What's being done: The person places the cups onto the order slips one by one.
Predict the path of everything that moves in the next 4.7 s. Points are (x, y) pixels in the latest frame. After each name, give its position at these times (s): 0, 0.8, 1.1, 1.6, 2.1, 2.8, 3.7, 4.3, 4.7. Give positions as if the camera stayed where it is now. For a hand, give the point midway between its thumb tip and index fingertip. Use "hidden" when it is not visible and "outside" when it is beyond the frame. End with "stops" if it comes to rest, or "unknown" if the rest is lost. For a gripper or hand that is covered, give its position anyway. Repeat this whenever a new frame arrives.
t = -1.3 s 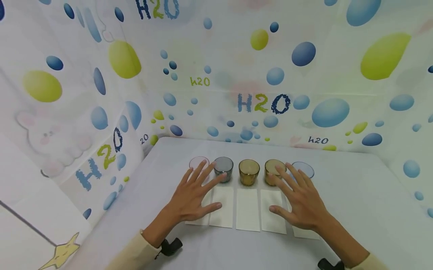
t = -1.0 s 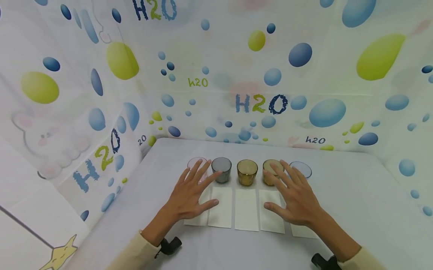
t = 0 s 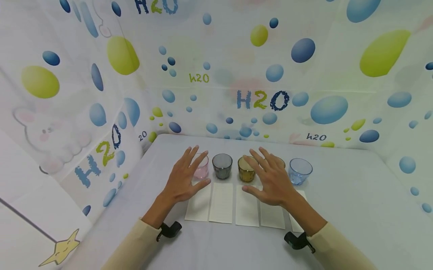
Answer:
left hand: (203, 166) (196, 153) (193, 150) (192, 148) (188, 148) (186, 149) (182, 150) stops
right hand: (238, 172) (223, 168) (220, 165) (213, 163) (209, 162) (196, 159) (193, 158) stops

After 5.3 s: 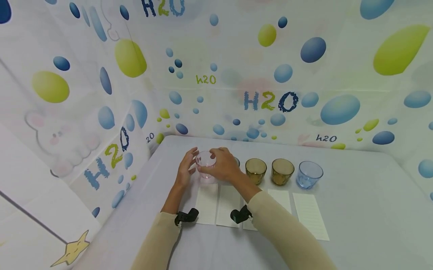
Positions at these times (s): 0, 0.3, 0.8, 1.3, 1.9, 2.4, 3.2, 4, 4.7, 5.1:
pink glass cup: (206, 164) (206, 163) (206, 162) (206, 165) (206, 175) (206, 183) (204, 193) stops
left hand: (189, 151) (190, 151) (189, 148) (190, 151) (185, 160) (187, 166) (187, 171) (190, 174) (197, 180) (201, 184)
right hand: (199, 159) (199, 159) (198, 158) (199, 162) (199, 172) (198, 179) (196, 189) (196, 190) (201, 192) (212, 191)

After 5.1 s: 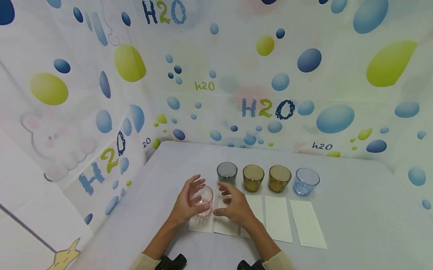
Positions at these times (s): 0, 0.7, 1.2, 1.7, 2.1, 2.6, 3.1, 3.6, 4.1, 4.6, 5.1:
left hand: (199, 189) (204, 193) stops
right hand: (210, 197) (223, 189) (229, 181) (225, 173) (224, 170) (222, 167) stops

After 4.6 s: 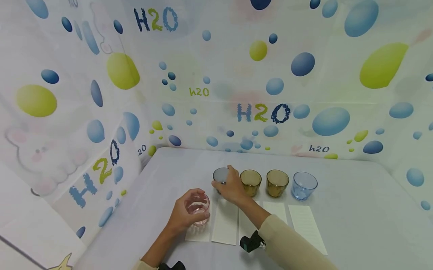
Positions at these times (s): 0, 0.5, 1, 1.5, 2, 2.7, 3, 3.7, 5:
gray glass cup: (223, 179) (222, 180) (221, 181) (221, 182) (222, 183) (224, 187) (225, 190) (228, 195) (228, 204)
right hand: (216, 172) (216, 174) (214, 175) (213, 176) (214, 177) (216, 181) (217, 183) (219, 190) (218, 199)

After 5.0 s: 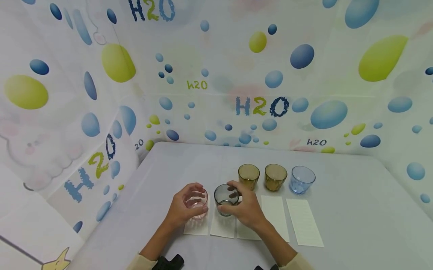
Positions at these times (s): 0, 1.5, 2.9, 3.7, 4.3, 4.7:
right hand: (216, 194) (216, 196) (216, 194) (219, 188) (223, 177) (227, 171)

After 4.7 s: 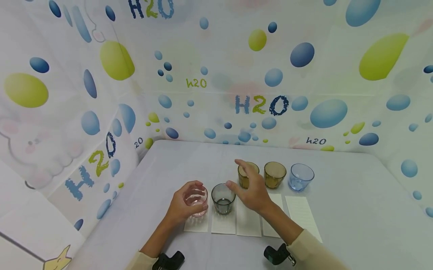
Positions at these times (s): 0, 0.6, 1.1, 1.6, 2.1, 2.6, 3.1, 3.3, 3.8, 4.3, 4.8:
right hand: (226, 171) (234, 162) (238, 161) (239, 162) (240, 163) (240, 166) (239, 168) (240, 169) (240, 167) stops

